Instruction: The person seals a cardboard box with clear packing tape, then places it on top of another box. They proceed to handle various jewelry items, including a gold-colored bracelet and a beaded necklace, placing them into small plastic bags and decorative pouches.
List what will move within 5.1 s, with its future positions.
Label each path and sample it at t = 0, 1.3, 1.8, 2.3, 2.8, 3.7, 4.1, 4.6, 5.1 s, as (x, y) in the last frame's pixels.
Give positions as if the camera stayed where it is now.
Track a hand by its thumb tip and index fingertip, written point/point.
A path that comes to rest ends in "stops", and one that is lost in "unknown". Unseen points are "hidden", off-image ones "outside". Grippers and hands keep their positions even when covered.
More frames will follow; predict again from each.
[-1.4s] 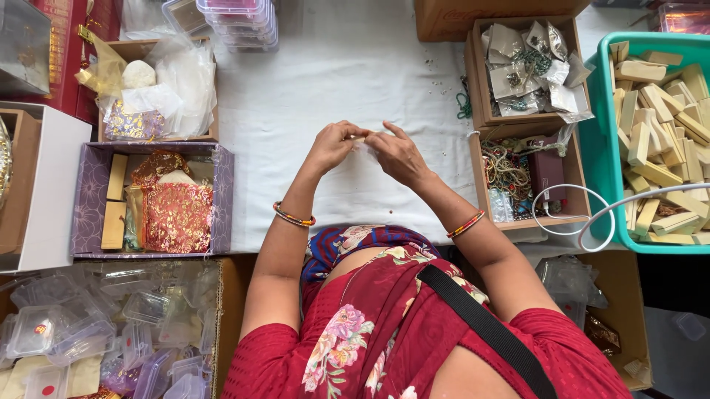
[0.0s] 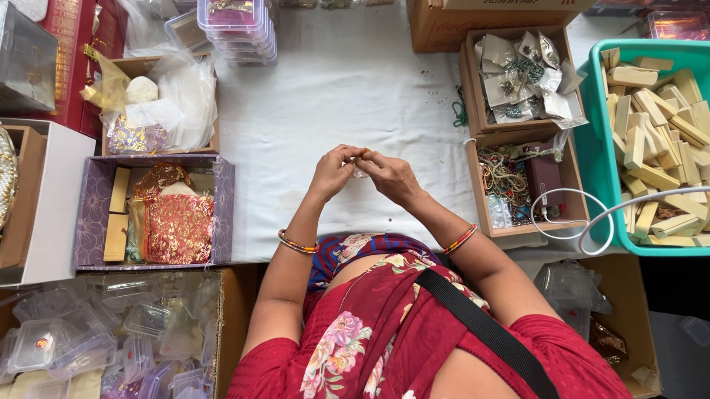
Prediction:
cream cloth pouch: hidden (357, 167) (348, 131) (331, 152) (330, 134) (346, 132) (344, 133) (380, 153) (386, 165)
left hand: (349, 166)/(365, 152) (349, 161)/(356, 158) (334, 150)/(325, 138) (326, 154)/(320, 139) (313, 123)/(314, 113) (338, 130)/(344, 125) (335, 128)/(337, 125) (123, 233)/(82, 253) (200, 323)/(174, 360)
right hand: (367, 168)/(357, 161) (365, 187)/(357, 152) (363, 148)/(356, 147) (331, 136)/(331, 119) (334, 121)/(329, 114) (348, 131)/(352, 116) (350, 126)/(351, 110) (384, 146)/(385, 145) (390, 159)/(391, 161)

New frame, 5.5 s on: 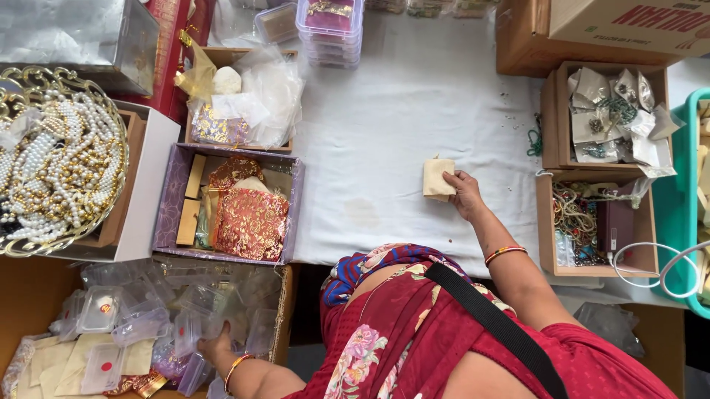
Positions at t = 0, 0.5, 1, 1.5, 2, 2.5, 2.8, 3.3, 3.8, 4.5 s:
cream cloth pouch: (439, 177) (436, 175) (428, 162) (468, 113) (451, 101) (438, 110) (439, 102) (427, 107) (457, 91) (395, 170)
clear plastic box with red sticker: hidden hidden (279, 186) (408, 172) (406, 168) (410, 135) (407, 133) (411, 126) (413, 137) (404, 160)
left hand: (231, 318)/(208, 339) (242, 323)/(237, 339) (264, 194)/(252, 174) (403, 174)/(402, 150) (396, 176)/(395, 151) (396, 103)/(408, 109) (405, 122)/(406, 108) (405, 136)/(388, 105) (408, 166)/(398, 108) (392, 192)/(395, 146)
right hand: (444, 171)/(443, 173) (443, 169)/(441, 171) (438, 164)/(447, 144) (483, 121)/(478, 105) (474, 111)/(469, 105) (425, 134)/(433, 118) (429, 125)/(433, 110) (424, 134)/(426, 121) (457, 106)/(456, 94) (402, 167)/(395, 158)

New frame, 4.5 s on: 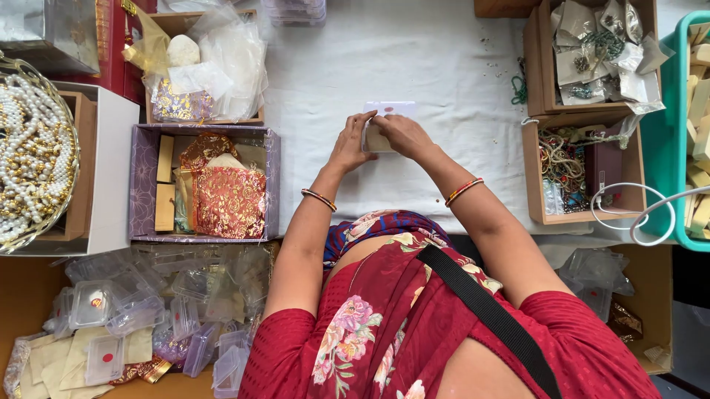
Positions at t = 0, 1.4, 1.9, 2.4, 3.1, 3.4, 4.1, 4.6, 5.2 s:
clear plastic box with red sticker: (386, 126) (380, 126) (358, 84) outside stops
cream bead strand: hidden hidden hidden hidden hidden hidden (577, 116) (431, 127) (388, 133)
left hand: (376, 162)/(375, 112) (374, 123)/(367, 100) (351, 92)/(335, 69) (347, 127)/(335, 100) (344, 129)/(339, 112) (343, 130)/(339, 119) (354, 129)/(348, 115) (415, 134)/(406, 77) (367, 146)/(367, 123)
right hand: (384, 134)/(377, 125) (394, 129)/(393, 106) (375, 77)/(372, 61) outside (390, 75)/(392, 64) (557, 89)/(562, 85) (592, 92)/(588, 102) (448, 104)/(455, 78) (565, 118)/(585, 123)

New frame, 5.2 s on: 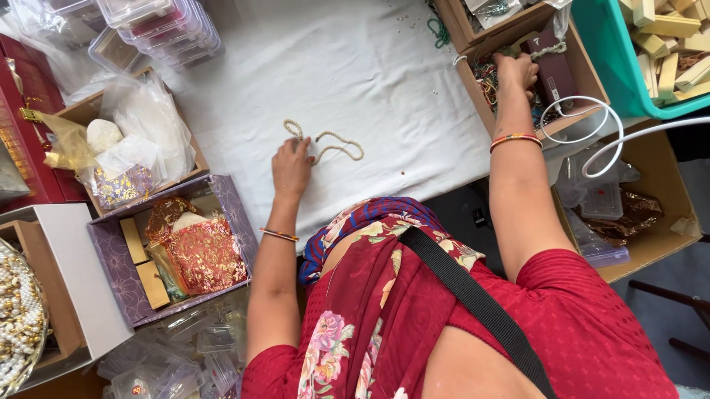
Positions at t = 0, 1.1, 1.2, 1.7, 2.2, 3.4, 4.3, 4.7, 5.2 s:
cream bead strand: (327, 142) (336, 161) (336, 161) (336, 161) (327, 167) (347, 140) (338, 142) (350, 137) (378, 138)
pale green bead strand: (546, 51) (341, 91) (307, 121) (313, 156) (350, 149) (311, 128) (307, 171) (307, 171) (314, 167)
left hand: (314, 160)/(306, 138) (314, 123)/(295, 97) (312, 117)/(296, 94) (301, 157)/(296, 150) (307, 151)/(294, 140) (325, 142)/(321, 137) (285, 163)/(277, 159) (296, 130)/(291, 131) (315, 165)/(306, 158)
right hand: (496, 58)/(519, 54) (377, 68)/(374, 61) (337, 94)/(332, 85) (342, 127)/(342, 122) (384, 126)/(388, 117) (335, 113)/(332, 110) (391, 120)/(382, 114) (320, 150)/(318, 141) (335, 152)/(332, 146)

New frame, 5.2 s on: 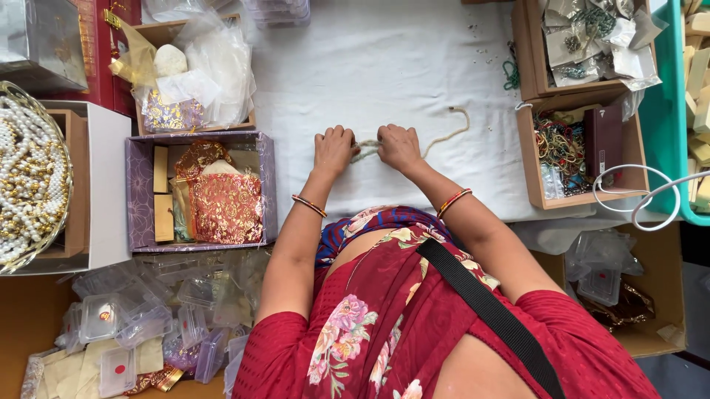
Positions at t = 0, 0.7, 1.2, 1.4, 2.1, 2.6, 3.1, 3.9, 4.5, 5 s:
cream bead strand: (427, 144) (379, 96) (371, 110) (381, 104) (385, 97) (373, 80) (376, 94) (361, 82) (375, 90) (378, 93)
pale green bead strand: (365, 150) (382, 112) (369, 120) (380, 128) (386, 114) (373, 87) (375, 99) (363, 87) (375, 97) (378, 98)
left hand: (359, 150)/(352, 142) (356, 90)/(365, 102) (373, 96)/(376, 111) (373, 92)/(382, 109) (378, 88)/(386, 105) (377, 89)/(382, 74) (382, 107)/(381, 98) (363, 81)/(366, 83) (370, 89)/(376, 95) (367, 89)/(378, 93)
right hand: (381, 144)/(380, 138) (394, 98)/(397, 89) (376, 115)/(377, 106) (387, 96)/(395, 94) (388, 92)/(395, 86) (379, 103)/(386, 98) (387, 106)/(387, 104) (380, 115)/(377, 113) (378, 101)/(382, 90) (375, 100)/(370, 78)

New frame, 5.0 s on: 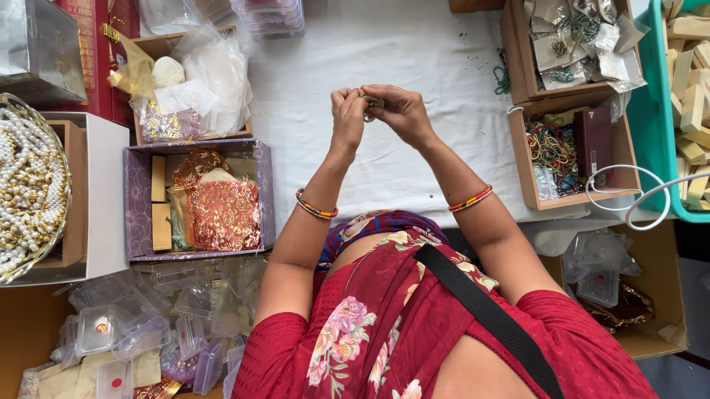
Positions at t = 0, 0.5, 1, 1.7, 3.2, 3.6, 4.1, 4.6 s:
cream bead strand: (371, 102) (376, 99) (377, 110) (380, 94) (377, 127) (404, 139) (383, 124) (390, 137)
pale green bead strand: (372, 105) (376, 105) (378, 116) (381, 100) (378, 130) (406, 142) (384, 127) (391, 140)
clear plastic bag: hidden hidden hidden hidden hidden (213, 81) (333, 64) (351, 117)
left hand: (361, 99)/(371, 102) (367, 99)/(365, 87) (367, 106)/(364, 106) (369, 91)/(366, 90) (321, 101)/(315, 94) (215, 94)/(215, 87) (296, 77)/(294, 64) (370, 166)/(368, 143)
right hand: (368, 109)/(363, 88) (377, 97)/(377, 83) (375, 108)/(372, 97) (393, 82)/(377, 79) (376, 117)/(367, 113) (404, 129)/(397, 126) (385, 114)/(378, 110) (394, 125)/(387, 121)

